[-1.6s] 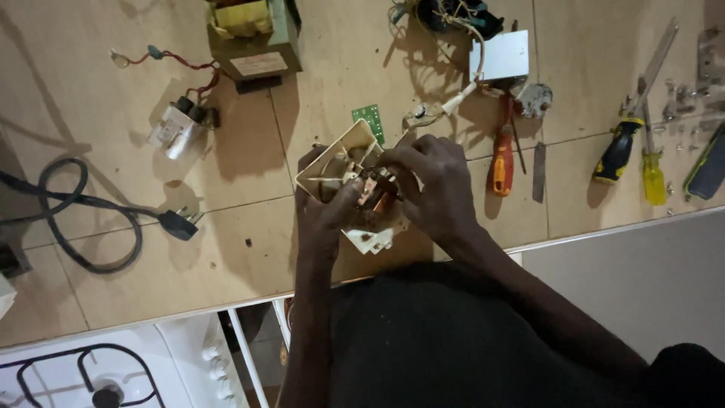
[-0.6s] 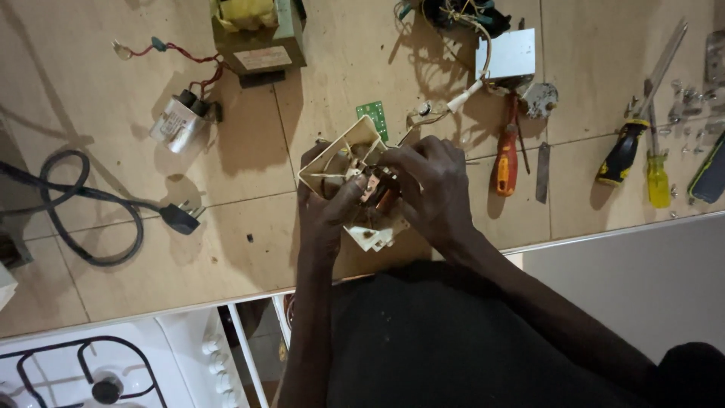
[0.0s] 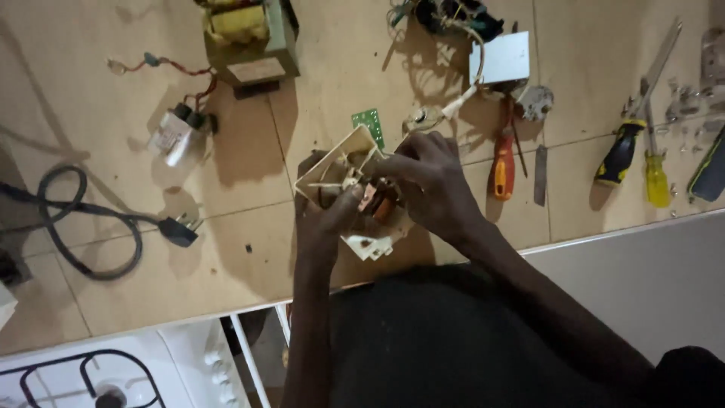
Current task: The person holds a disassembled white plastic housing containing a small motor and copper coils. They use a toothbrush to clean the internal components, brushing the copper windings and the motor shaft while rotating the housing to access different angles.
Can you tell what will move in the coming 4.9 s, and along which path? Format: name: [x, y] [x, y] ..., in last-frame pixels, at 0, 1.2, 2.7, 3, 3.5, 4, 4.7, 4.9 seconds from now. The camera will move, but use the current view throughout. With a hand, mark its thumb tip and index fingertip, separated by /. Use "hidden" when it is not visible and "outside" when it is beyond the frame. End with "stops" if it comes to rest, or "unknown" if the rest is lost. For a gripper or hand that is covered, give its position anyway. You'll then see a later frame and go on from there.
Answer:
white plastic housing with fan motor: [353, 193] [361, 198] [354, 202] [353, 198] [362, 216] [373, 277] stops
thin cleaning stick: hidden [374, 178] [366, 166] [404, 171] [467, 179] [442, 226] hidden hidden
left hand: [353, 181]/[325, 153] [363, 181]/[329, 151] [356, 184]/[325, 153] [352, 181]/[326, 152] [325, 199]/[307, 199] [438, 243]/[435, 218] [304, 205]/[330, 216] [261, 198]/[278, 202]
right hand: [389, 166]/[371, 176] [392, 172]/[381, 173] [388, 162]/[377, 168] [383, 177]/[387, 157] [479, 183]/[473, 174] [464, 239]/[445, 231] [469, 251]/[462, 249] [450, 220]/[446, 217]

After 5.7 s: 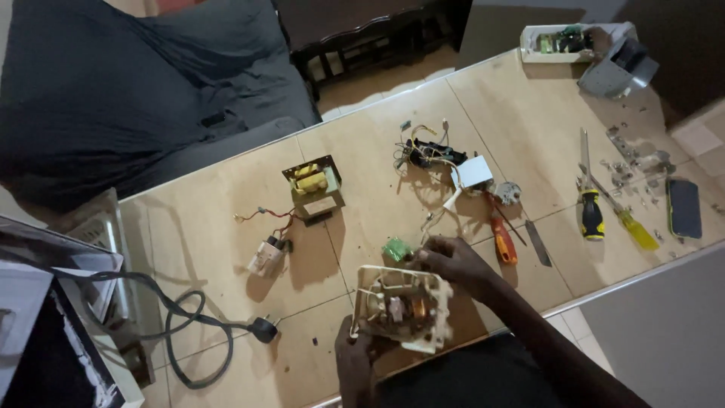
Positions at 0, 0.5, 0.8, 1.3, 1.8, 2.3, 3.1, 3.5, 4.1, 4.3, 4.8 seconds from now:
white plastic housing with fan motor: [401, 308] [400, 267] [403, 267] [399, 263] [406, 247] [418, 217] [411, 199] [404, 193] [404, 187] [404, 185] [409, 179]
thin cleaning stick: hidden hidden hidden hidden [440, 290] [423, 267] [426, 257] [411, 241] stops
small green circuit board with wires: [397, 249] [402, 196] [387, 195] stops
left hand: [366, 317]/[373, 314] [376, 289]/[372, 278] [387, 294]/[367, 281] [405, 272]/[366, 261] [407, 267]/[376, 263] [408, 260]/[375, 249] [400, 250]/[373, 239] [397, 239]/[374, 233] [396, 235]/[375, 232] stops
right hand: [419, 255]/[417, 265] [421, 223]/[420, 218] [439, 235]/[439, 226] [434, 247]/[436, 225] [457, 294]/[456, 283] [443, 279]/[437, 274] [448, 252]/[439, 252] [430, 237]/[421, 242] [429, 235]/[422, 241] [430, 233]/[424, 240] [433, 239]/[429, 245]

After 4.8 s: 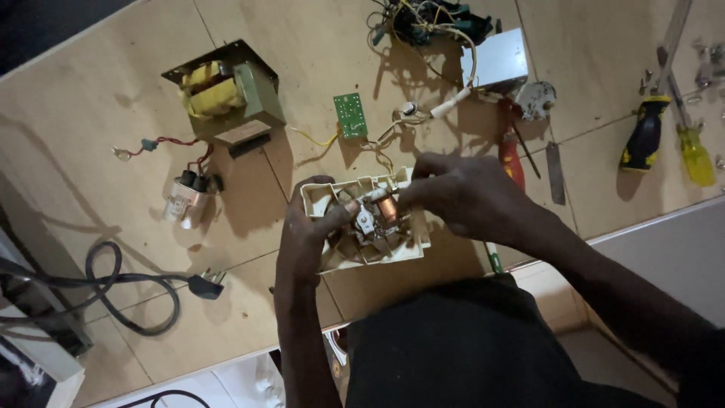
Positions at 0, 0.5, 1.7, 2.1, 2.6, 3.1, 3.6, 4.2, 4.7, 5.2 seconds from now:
right hand: [414, 201]/[408, 209] [411, 204]/[392, 207] [421, 227]/[397, 224] [419, 227]/[393, 218] [408, 224]/[389, 220] [419, 227]/[398, 218] [416, 227]/[395, 218] [416, 233]/[397, 215] [409, 232]/[391, 216] [401, 230]/[386, 217]

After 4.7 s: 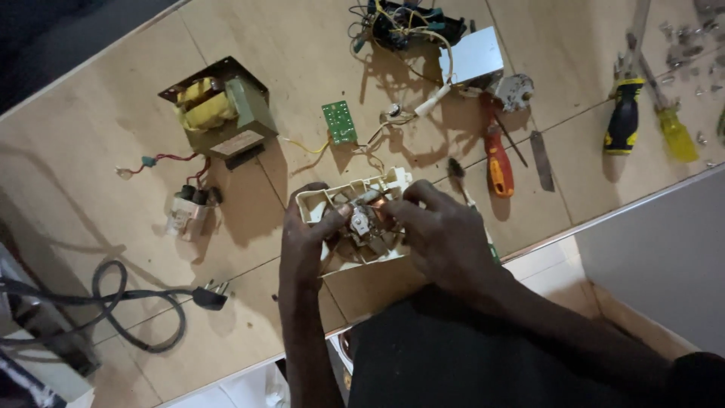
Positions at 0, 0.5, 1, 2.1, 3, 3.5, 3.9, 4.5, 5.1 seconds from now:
thin cleaning stick: [378, 203] [376, 204] [394, 191] [370, 192] hidden hidden hidden hidden hidden
left hand: [355, 207]/[328, 185] [357, 210]/[329, 186] [356, 217]/[331, 186] [341, 214]/[320, 184] stops
right hand: [403, 227]/[384, 212] [394, 225]/[379, 214] [425, 192]/[409, 186] [384, 180]/[377, 187] [393, 186]/[381, 190] [387, 186]/[376, 192] [387, 184]/[377, 192] [385, 182]/[381, 187] [396, 183]/[387, 191]

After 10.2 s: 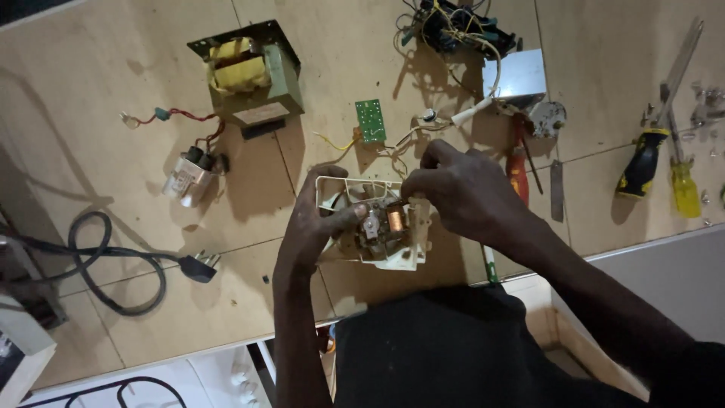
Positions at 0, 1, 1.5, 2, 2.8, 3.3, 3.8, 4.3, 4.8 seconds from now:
thin cleaning stick: hidden hidden hidden hidden hidden [399, 216] [393, 226] [377, 221] [370, 224]
left hand: [368, 207]/[347, 170] [369, 209]/[346, 170] [369, 209]/[348, 171] [368, 211]/[348, 172] [372, 219]/[349, 179] [362, 216]/[340, 182] [361, 218]/[336, 183] [351, 208]/[330, 177] [344, 209]/[327, 181]
right hand: [417, 188]/[410, 197] [417, 188]/[409, 196] [412, 183]/[403, 194] [408, 189]/[398, 197] [400, 196]/[391, 205] [431, 241]/[412, 224] [419, 245]/[406, 237] [405, 252]/[390, 236] [389, 259]/[380, 246]

